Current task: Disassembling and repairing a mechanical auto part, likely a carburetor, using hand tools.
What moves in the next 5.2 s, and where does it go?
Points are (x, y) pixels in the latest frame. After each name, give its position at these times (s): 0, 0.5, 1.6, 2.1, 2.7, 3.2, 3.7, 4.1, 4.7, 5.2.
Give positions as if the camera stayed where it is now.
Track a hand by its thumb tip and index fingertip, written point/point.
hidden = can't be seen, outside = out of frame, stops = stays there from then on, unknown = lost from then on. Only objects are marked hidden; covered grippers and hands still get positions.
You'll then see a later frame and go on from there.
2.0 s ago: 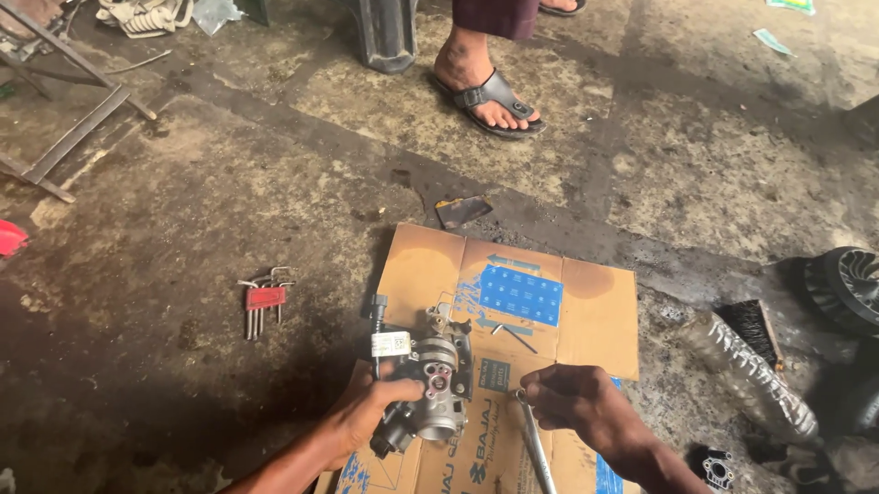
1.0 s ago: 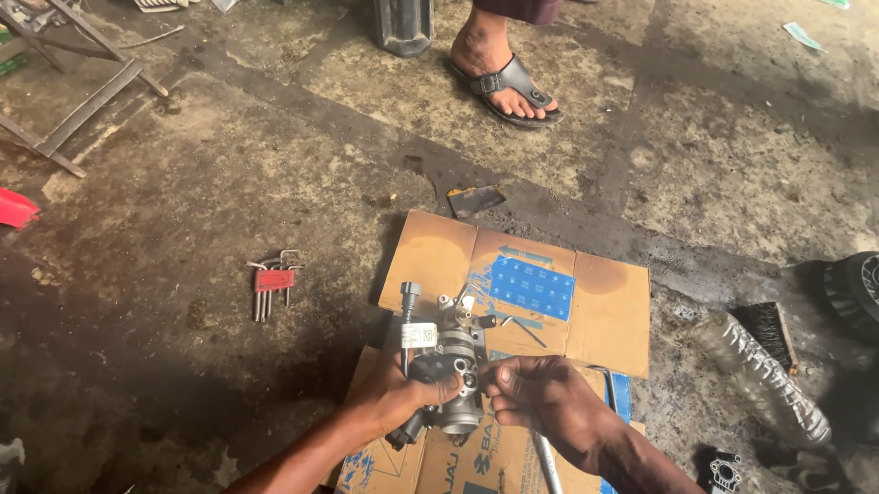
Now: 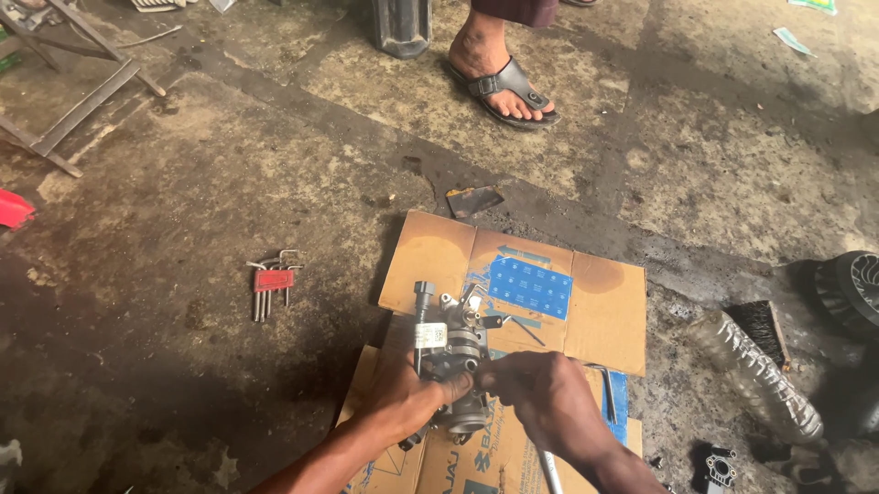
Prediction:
metal throttle body with labelled hose: (457, 368) (458, 368) (461, 370) (457, 370) (458, 370) (458, 370) (462, 370) (453, 370) (446, 369) (429, 366)
long silver ring spanner: (549, 467) (549, 467) (549, 467) (549, 467) (549, 467) (549, 467) (549, 467) (549, 467) (549, 467) (582, 443)
large L-shaped hex key: (608, 387) (608, 387) (608, 387) (608, 387) (608, 387) (608, 387) (608, 387) (608, 387) (596, 363) (622, 372)
left hand: (472, 381)/(449, 362) (473, 381)/(455, 369) (477, 387)/(454, 370) (474, 384)/(459, 361) (474, 385)/(456, 365) (479, 387)/(453, 359) (486, 391)/(432, 352) (467, 385)/(459, 374) (460, 361)/(442, 355) (435, 354)/(425, 360)
right hand: (503, 383)/(488, 370) (511, 388)/(477, 370) (521, 378)/(507, 381) (500, 390)/(486, 369) (496, 393)/(484, 372) (495, 375)/(490, 378) (501, 382)/(499, 383) (506, 390)/(507, 392) (619, 387)/(615, 378) (565, 410)/(569, 404)

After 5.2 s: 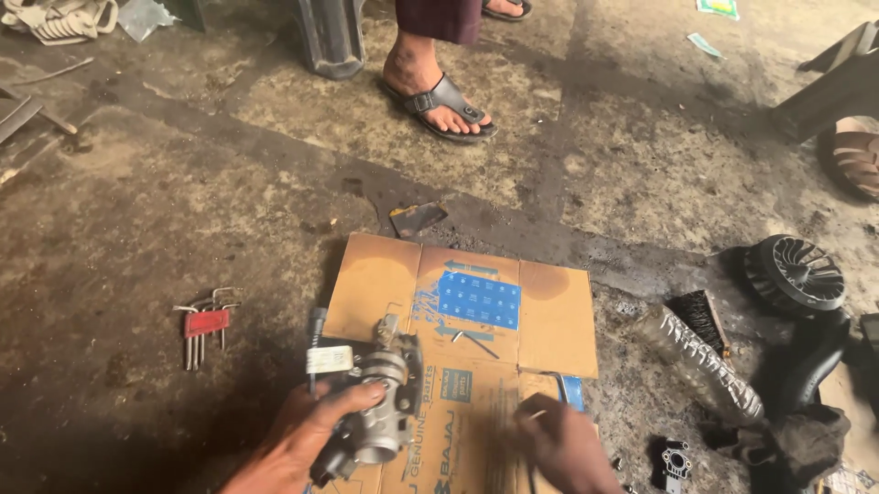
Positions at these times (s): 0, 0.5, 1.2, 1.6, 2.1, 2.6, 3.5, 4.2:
metal throttle body with labelled hose: (371, 398) (322, 379) (412, 399) (403, 393) (413, 402) (410, 401) (419, 391) (422, 391)
long silver ring spanner: (530, 460) (688, 425) (522, 438) (511, 437) stops
small black sensor with metal ring: (674, 461) (674, 461) (674, 461) (656, 439) (624, 413) (538, 402) hidden hidden
left hand: (373, 386)/(369, 390) (311, 369)/(302, 361) (417, 401)/(414, 378) (413, 387)/(407, 369) (425, 395)/(414, 374) (422, 399)/(407, 378) (423, 387)/(420, 396) (435, 388)/(429, 403)
right hand: (517, 425)/(522, 417) (679, 368)/(664, 364) (514, 411)/(517, 394) (671, 425)/(683, 415) (646, 397)/(618, 394) (573, 398)/(543, 398) (542, 430)/(518, 394) (506, 401)/(486, 400)

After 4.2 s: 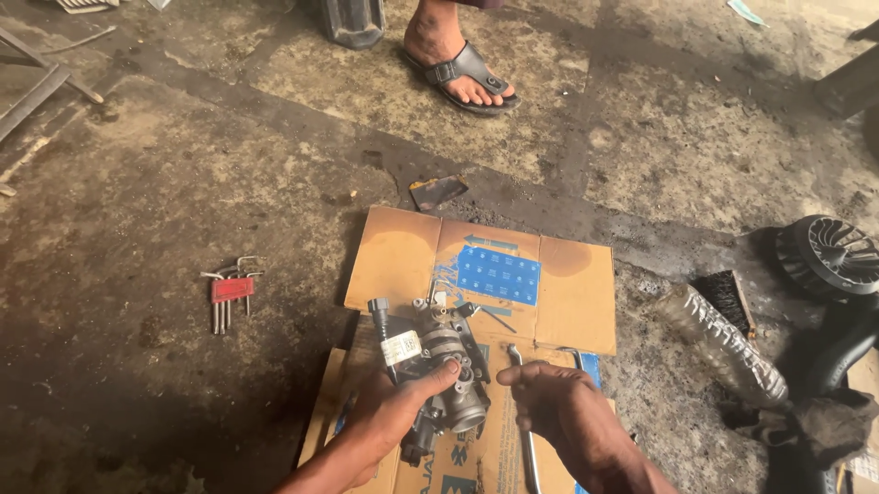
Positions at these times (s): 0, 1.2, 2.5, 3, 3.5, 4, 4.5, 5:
metal throttle body with labelled hose: (442, 373) (437, 369) (433, 357) stops
left hand: (456, 370)/(449, 385) (455, 368)/(445, 377) (445, 350)/(446, 355) (446, 351)/(445, 356) (446, 352)/(447, 351) (448, 350)/(446, 351) (449, 351)/(447, 346) (455, 349)/(451, 357)
right hand: (527, 385)/(506, 383) (468, 395)/(473, 375) (466, 371)/(481, 344) (475, 360)/(493, 313) (470, 369)/(474, 335) (464, 373)/(480, 321) (467, 364)/(466, 338) (464, 370)/(471, 344)

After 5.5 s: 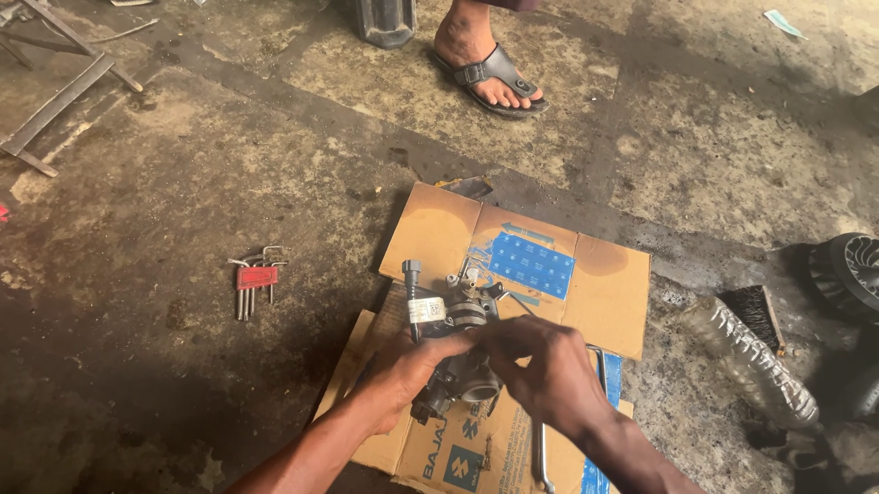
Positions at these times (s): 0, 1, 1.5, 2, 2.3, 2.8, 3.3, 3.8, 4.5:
right hand: (493, 353)/(481, 329) (502, 353)/(508, 354) (504, 353)/(498, 349) (504, 352)/(494, 353) (517, 356)/(501, 345) (506, 364)/(499, 354) (511, 354)/(497, 349) (556, 337)/(552, 333) (556, 333)/(546, 334)

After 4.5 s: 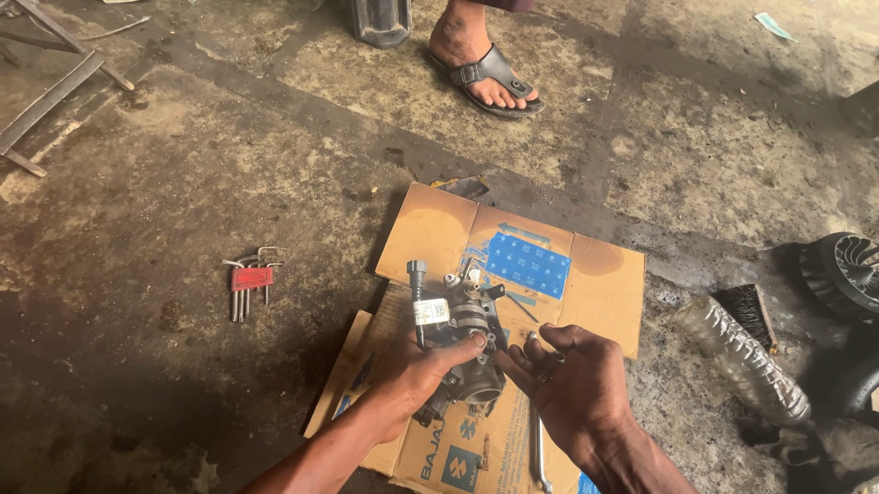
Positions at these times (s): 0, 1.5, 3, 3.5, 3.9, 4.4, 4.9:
left hand: (482, 347)/(471, 349) (481, 346)/(471, 352) (481, 347)/(468, 353) (483, 350)/(479, 355) (481, 352)/(478, 360) (478, 366)/(457, 376) (478, 346)/(470, 342)
right hand: (552, 332)/(543, 333) (521, 382)/(538, 379) (512, 372)/(505, 335) (499, 357)/(469, 346) (512, 364)/(486, 330) (510, 369)/(515, 351) (511, 354)/(499, 307)

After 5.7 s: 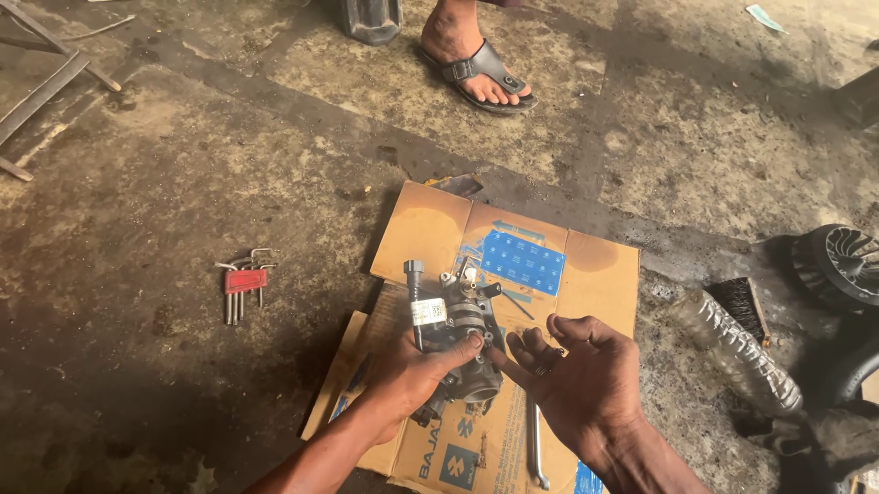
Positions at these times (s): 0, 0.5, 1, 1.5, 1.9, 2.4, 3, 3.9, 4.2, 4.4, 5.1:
right hand: (564, 324)/(550, 326) (567, 322)/(550, 329) (571, 327)/(552, 337) (575, 318)/(560, 331) (579, 319)/(557, 333) (518, 402)/(543, 408) (570, 344)/(573, 359) (583, 333)/(574, 346) (588, 331)/(582, 350) (588, 331)/(585, 352) (586, 339)/(593, 373)

